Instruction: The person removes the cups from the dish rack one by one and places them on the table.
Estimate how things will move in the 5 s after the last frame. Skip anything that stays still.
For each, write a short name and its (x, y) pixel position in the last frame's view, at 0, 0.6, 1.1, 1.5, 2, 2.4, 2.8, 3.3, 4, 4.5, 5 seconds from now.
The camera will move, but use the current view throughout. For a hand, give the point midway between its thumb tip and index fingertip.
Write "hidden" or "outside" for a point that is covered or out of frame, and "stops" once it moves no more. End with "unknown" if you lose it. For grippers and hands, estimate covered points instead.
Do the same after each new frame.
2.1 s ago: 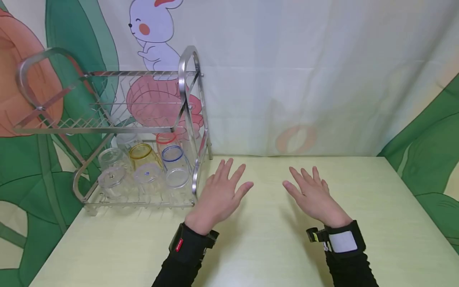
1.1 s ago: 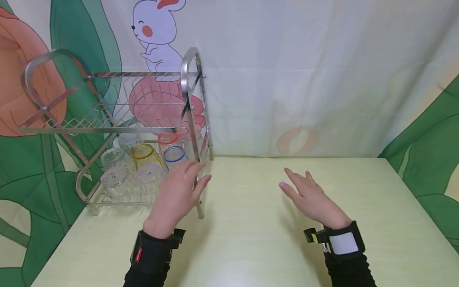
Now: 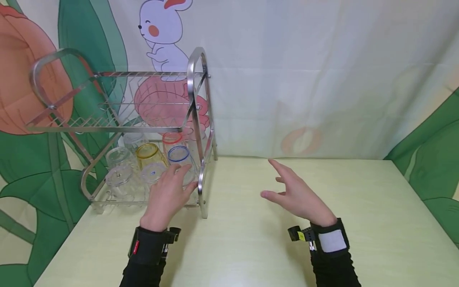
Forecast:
clear smooth glass cup: (184, 183) (183, 182) (183, 180) (183, 177) (191, 172) (205, 171) (218, 172) (227, 170) (231, 170) (237, 168) (255, 155)
left hand: (193, 171) (191, 168) (186, 164) (182, 160) (185, 154) (191, 151) (200, 152) (208, 154) (212, 157) (203, 159) (190, 159)
right hand: (256, 171) (255, 172) (254, 174) (247, 176) (238, 177) (232, 171) (229, 167) (234, 164) (237, 163) (243, 161) (258, 150)

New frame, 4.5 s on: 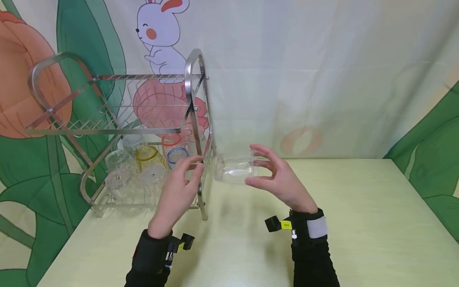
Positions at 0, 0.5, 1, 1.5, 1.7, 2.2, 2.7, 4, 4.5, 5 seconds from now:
clear smooth glass cup: (236, 168) (254, 155) (260, 151) (270, 152) (267, 153) (255, 160) (257, 164) stops
clear faceted glass tumbler: (154, 183) (154, 183) hidden hidden hidden hidden hidden (162, 181) (165, 181) (175, 181)
left hand: (202, 160) (189, 160) (171, 162) (169, 166) (170, 168) (169, 169) (170, 169) (165, 168) (165, 164) (161, 156)
right hand: (241, 161) (256, 150) (258, 146) (258, 145) (256, 147) (243, 152) (245, 154) (240, 149) (242, 146) (245, 139)

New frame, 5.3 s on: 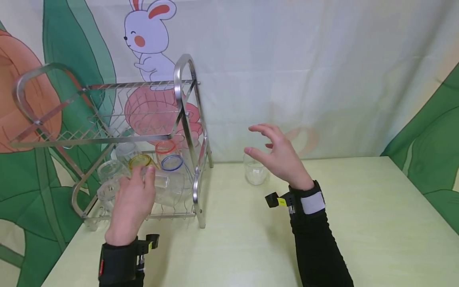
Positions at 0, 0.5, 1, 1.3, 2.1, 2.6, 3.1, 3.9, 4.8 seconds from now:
clear faceted glass tumbler: (165, 187) (168, 186) (173, 186) (179, 187) (184, 182) (195, 179) (198, 176) (211, 171) (246, 161)
left hand: (151, 162) (150, 163) (158, 165) (161, 162) (169, 160) (178, 160) (178, 158) (195, 161) (188, 162)
right hand: (240, 140) (238, 144) (231, 153) (228, 157) (214, 167) (210, 172) (204, 170) (216, 163) (244, 150)

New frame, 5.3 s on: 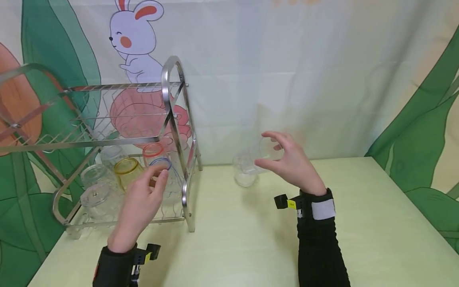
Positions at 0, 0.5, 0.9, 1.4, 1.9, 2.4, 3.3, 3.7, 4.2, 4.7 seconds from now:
clear faceted glass tumbler: (258, 157) (266, 157) (273, 158) (274, 158) (275, 159) (275, 162) (271, 167) (269, 167) stops
left hand: (171, 167) (127, 170) (121, 172) (116, 180) (117, 183) (118, 183) (118, 184) (117, 183) (118, 182) (119, 178)
right hand: (250, 147) (256, 148) (260, 149) (260, 149) (263, 150) (262, 152) (257, 155) (256, 156) stops

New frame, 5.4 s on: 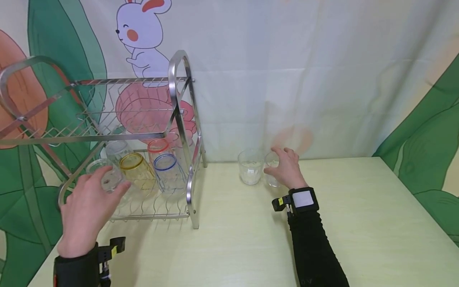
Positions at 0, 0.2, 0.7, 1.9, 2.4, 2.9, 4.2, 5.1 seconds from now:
clear faceted glass tumbler: (118, 187) (120, 187) (122, 188) (135, 184) (156, 182) (179, 176) (208, 162) (239, 163)
left hand: (129, 171) (130, 170) (129, 169) (140, 164) (155, 161) (169, 152) (189, 146) (219, 150)
right hand: (259, 157) (259, 156) (262, 147) (263, 148) (260, 149) (248, 157) (228, 160) (237, 155)

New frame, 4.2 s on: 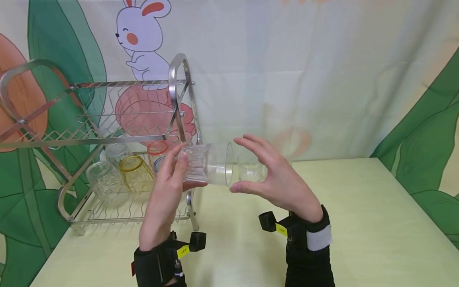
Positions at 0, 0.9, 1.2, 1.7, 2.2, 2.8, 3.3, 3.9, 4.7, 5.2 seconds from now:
clear faceted glass tumbler: (208, 163) (238, 164) (248, 165) (253, 166) (263, 166) (285, 172) (299, 176) (303, 177) (302, 171) (300, 170)
left hand: (189, 147) (219, 152) (227, 153) (232, 158) (226, 165) (200, 161) (176, 160) (169, 151) (175, 157) (176, 157)
right hand: (228, 162) (237, 156) (243, 156) (245, 158) (255, 159) (272, 161) (281, 163) (286, 163) (283, 161) (282, 159)

